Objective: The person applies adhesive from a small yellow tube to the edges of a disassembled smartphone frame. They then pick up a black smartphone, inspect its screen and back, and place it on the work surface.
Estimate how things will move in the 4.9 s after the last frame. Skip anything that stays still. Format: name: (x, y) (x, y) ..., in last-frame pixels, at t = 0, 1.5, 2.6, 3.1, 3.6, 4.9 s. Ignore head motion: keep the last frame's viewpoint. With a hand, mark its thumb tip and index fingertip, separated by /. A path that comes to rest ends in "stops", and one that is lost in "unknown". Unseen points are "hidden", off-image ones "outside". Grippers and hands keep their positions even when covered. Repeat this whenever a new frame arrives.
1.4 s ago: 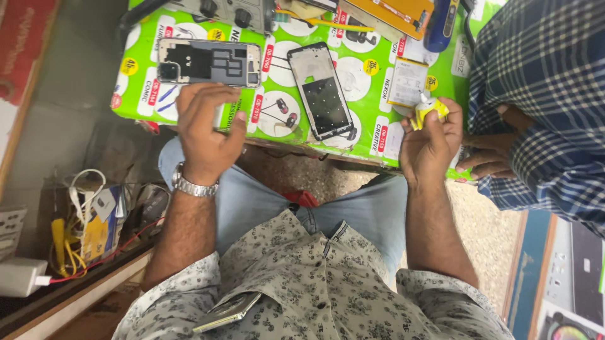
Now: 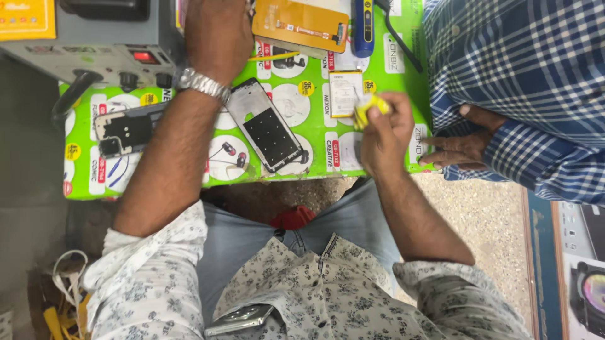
yellow glue tube: (372, 109) (313, 21) (304, 26) (304, 29) hidden hidden
small white tube cap: hidden (265, 18) (282, 25) (276, 23) hidden hidden
replacement phone screen with orange backing: (300, 24) (300, 24) (300, 24) (300, 24) (300, 24) (276, 6)
left hand: (249, 6)/outside (271, 25)/(266, 14) (278, 18)/(275, 29) (279, 28)/(279, 24) (240, 8)/(243, 7) (260, 21)/(242, 28)
right hand: (375, 107)/(382, 93) (320, 21)/(317, 8) (305, 32)/(308, 17) (308, 31)/(307, 15) outside (335, 69)/(341, 7)

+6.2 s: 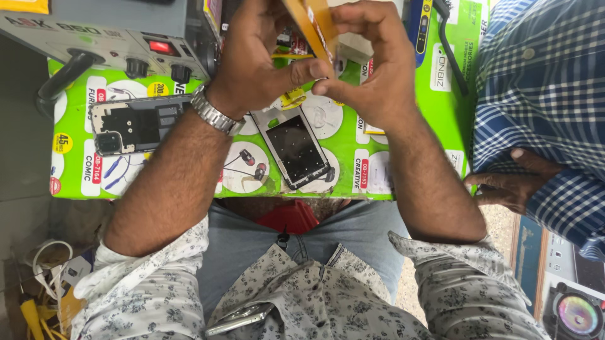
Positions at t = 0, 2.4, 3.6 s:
replacement phone screen with orange backing: (312, 26) (269, 48) (280, 29)
left hand: (324, 73)/outside (279, 23)/(276, 5) (277, 49)/(278, 19)
right hand: (309, 87)/(345, 17) (285, 133)/(303, 80) (359, 59)/(381, 45)

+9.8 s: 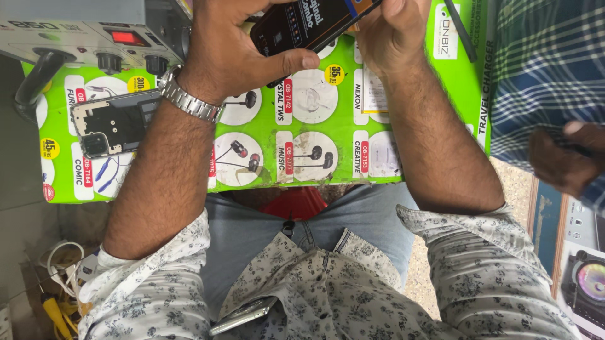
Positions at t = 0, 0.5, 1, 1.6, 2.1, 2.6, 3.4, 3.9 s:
replacement phone screen with orange backing: (312, 21) (315, 22) (325, 26) (341, 50) (345, 60) (345, 56) (344, 92) (357, 123)
left hand: (311, 63)/(292, 8) (311, 70)/(295, 9) (313, 78)/(303, 7) (325, 118)/(318, 33) (322, 138)/(324, 47) (325, 134)/(321, 46) (314, 161)/(318, 81) (303, 111)/(309, 80)

